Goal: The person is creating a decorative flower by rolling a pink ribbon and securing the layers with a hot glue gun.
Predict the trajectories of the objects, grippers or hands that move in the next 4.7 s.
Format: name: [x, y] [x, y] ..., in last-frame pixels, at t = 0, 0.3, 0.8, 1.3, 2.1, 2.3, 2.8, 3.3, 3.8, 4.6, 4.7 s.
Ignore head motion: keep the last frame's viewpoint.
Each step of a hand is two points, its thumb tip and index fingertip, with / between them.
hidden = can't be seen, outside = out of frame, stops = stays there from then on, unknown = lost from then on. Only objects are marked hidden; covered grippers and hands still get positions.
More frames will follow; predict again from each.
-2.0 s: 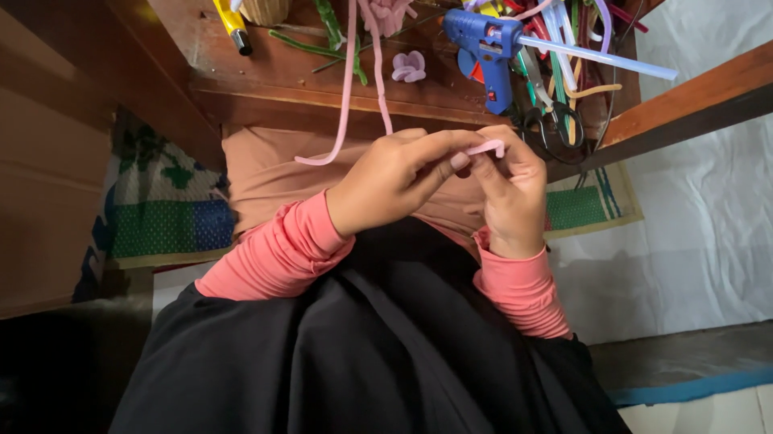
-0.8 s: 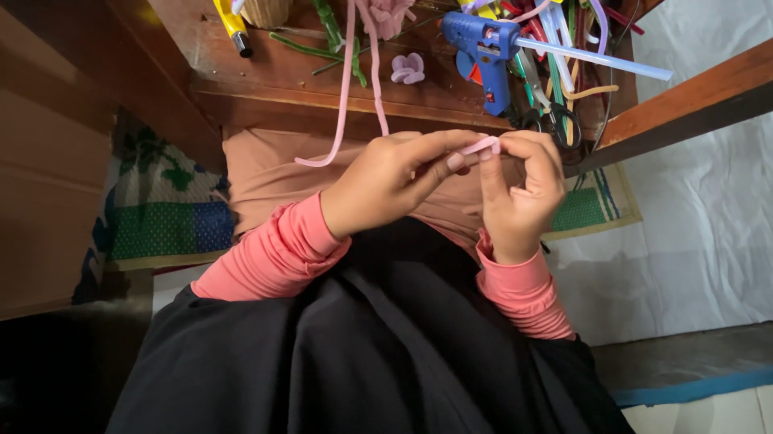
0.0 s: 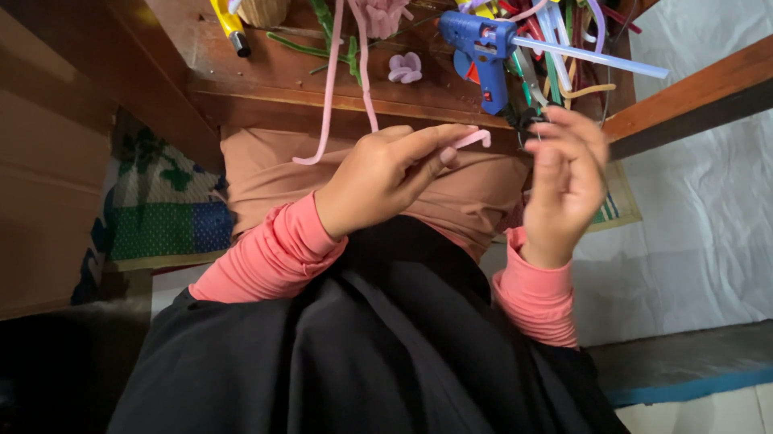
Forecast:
long pink pipe cleaner (fuzzy ribbon): [471, 137] [471, 138] [444, 151] [445, 153] [456, 172] [455, 168] [443, 156] [451, 160] [453, 172] [473, 166] [474, 166]
left hand: [449, 153]/[471, 128] [450, 152]/[469, 128] [476, 162]/[478, 115] [461, 159]/[475, 112] [460, 159]/[483, 122] [454, 163]/[479, 120] [450, 149]/[471, 110] [455, 163]/[465, 121] [461, 176]/[466, 143] [458, 167]/[453, 161] [459, 167]/[453, 162]
right hand: [546, 147]/[529, 142] [579, 148]/[519, 128] [558, 156]/[499, 138] [562, 163]/[500, 135] [558, 172]/[491, 130] [565, 170]/[499, 128] [586, 162]/[521, 123] [490, 166]/[526, 128] [465, 171]/[470, 162] [474, 173]/[483, 162] [474, 172]/[484, 162]

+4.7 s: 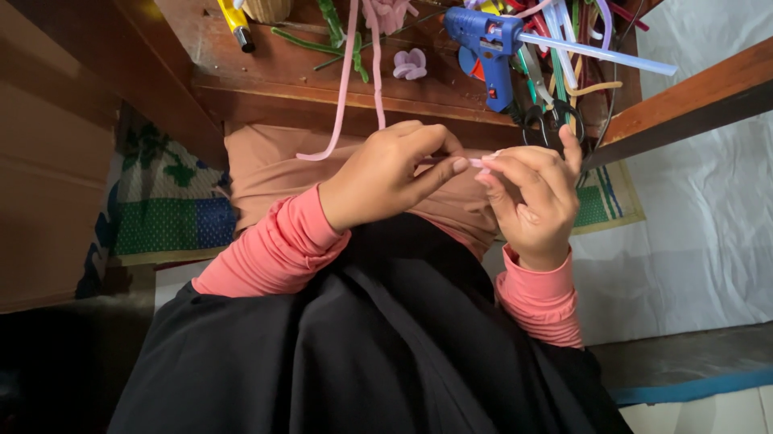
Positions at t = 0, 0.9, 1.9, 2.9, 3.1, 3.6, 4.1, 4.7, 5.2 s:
long pink pipe cleaner (fuzzy ribbon): [476, 163] [477, 163] [477, 146] [482, 146] [479, 146] [483, 146] [482, 148] [486, 143] [479, 140]
left hand: [461, 164]/[455, 159] [460, 165]/[457, 157] [458, 158]/[450, 161] [459, 161]/[468, 155] [450, 149]/[461, 149] [458, 151]/[465, 142] [448, 146]/[458, 146] [457, 155]/[468, 145] [451, 144]/[456, 145]
right hand: [476, 169]/[486, 159] [477, 165]/[485, 159] [481, 153]/[482, 159] [488, 148]/[484, 154] [479, 155]/[479, 148] [495, 149]/[493, 154] [499, 151]/[489, 142] [498, 141]/[489, 151] [474, 149]/[477, 140]

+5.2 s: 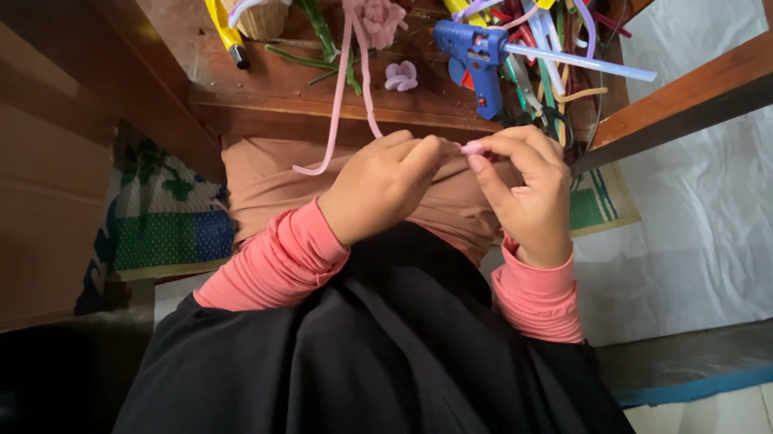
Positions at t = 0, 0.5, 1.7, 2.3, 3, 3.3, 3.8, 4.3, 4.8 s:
long pink pipe cleaner (fuzzy ribbon): [471, 148] [480, 138] [481, 147] [486, 141] [487, 140] [491, 146] [492, 150] [497, 159] [493, 146]
left hand: [444, 153]/[449, 153] [442, 144]/[454, 136] [460, 144]/[472, 137] [456, 150]/[470, 140] [450, 132]/[465, 125] [453, 134]/[476, 129] [474, 142]/[488, 125] [484, 157]/[487, 149] [467, 147]/[474, 147]
right hand: [468, 157]/[470, 148] [497, 138]/[499, 146] [476, 154]/[475, 148] [482, 144]/[485, 147] [477, 149]/[483, 151] [480, 158]/[488, 159] [473, 155]/[488, 172] [482, 163]/[498, 180] [489, 151]/[485, 158]

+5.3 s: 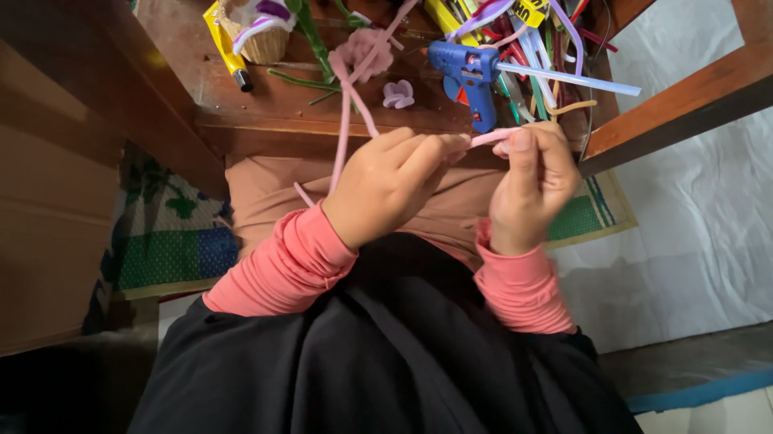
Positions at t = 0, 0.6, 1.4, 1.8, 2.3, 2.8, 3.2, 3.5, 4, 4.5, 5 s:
long pink pipe cleaner (fuzzy ribbon): [487, 139] [478, 130] [493, 136] [496, 136] [498, 141] [429, 29] [413, 41] [440, 62] [458, 80] [460, 86] [461, 89]
blue hot glue gun: [471, 68] [471, 68] [471, 68] [471, 68] [471, 68] [469, 65] [531, 79] [544, 140] [525, 155] [521, 157] [530, 162]
left hand: [450, 148]/[465, 140] [438, 138]/[446, 133] [456, 148]/[476, 128] [459, 149]/[474, 135] [452, 150]/[488, 135] [398, 87]/[394, 60] [383, 93]/[393, 78] [404, 108]/[414, 93] [421, 124]/[432, 110] [425, 126]/[436, 111] [425, 125]/[438, 112]
right hand: [524, 129]/[499, 150] [477, 139]/[470, 142] [487, 144]/[480, 156] [491, 135]/[488, 128] [507, 142]/[500, 148] [460, 98]/[499, 65] [524, 108]/[546, 84] [549, 170]/[559, 134] [502, 175]/[552, 148] [494, 175]/[541, 152] [501, 179]/[547, 156]

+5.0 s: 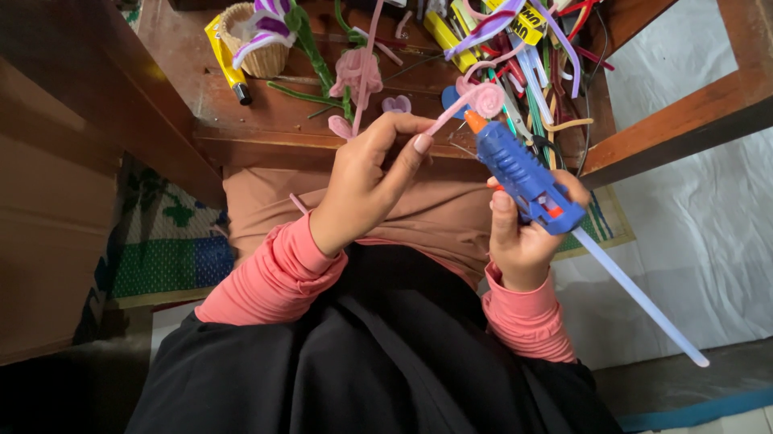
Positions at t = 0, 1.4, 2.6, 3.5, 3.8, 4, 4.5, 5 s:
long pink pipe cleaner (fuzzy ribbon): [460, 104] [464, 106] [467, 106] [465, 106] [459, 101] [442, 81] [434, 87] [449, 101]
blue hot glue gun: [527, 177] [521, 176] [522, 178] [519, 180] [515, 181] [528, 131] [464, 85] [462, 86]
left hand: [424, 139]/[438, 126] [426, 139]/[439, 126] [430, 138]/[443, 127] [429, 138]/[442, 125] [422, 135]/[435, 122] [408, 124]/[420, 109] [401, 128]/[411, 115] [416, 136]/[422, 121]
right hand: [499, 192]/[544, 170] [489, 199]/[531, 174] [486, 198]/[537, 172] [481, 199]/[532, 174] [487, 200]/[532, 167] [519, 150]/[510, 137] [445, 106]/[472, 83] [474, 141]/[495, 131]

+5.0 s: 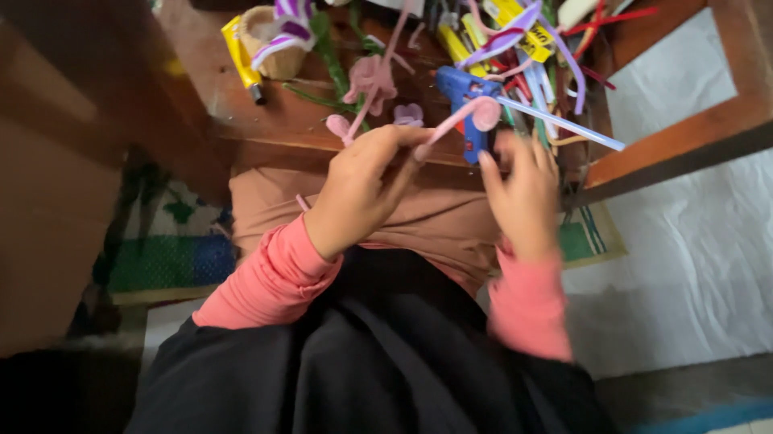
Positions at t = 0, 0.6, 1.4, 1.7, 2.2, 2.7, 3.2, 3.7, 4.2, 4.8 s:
long pink pipe cleaner (fuzzy ribbon): [459, 117] [497, 182] [501, 172] [497, 170] [498, 183] [498, 180] [496, 172] stops
left hand: [425, 149]/[432, 135] [449, 200]/[462, 182] [459, 193]/[479, 177] [457, 194]/[476, 177] [451, 192]/[476, 183] [461, 198]/[479, 187] [461, 200]/[474, 182] [466, 204]/[481, 182] [467, 197]/[481, 179] [469, 194]/[487, 174]
right hand: [478, 156]/[498, 147] [521, 189]/[515, 182] [525, 175]/[517, 177] [518, 172]/[508, 171] [496, 198]/[500, 191] [506, 187]/[507, 190] [505, 175]/[500, 177] [507, 173]/[499, 175] [506, 169]/[488, 164] [505, 171]/[491, 147]

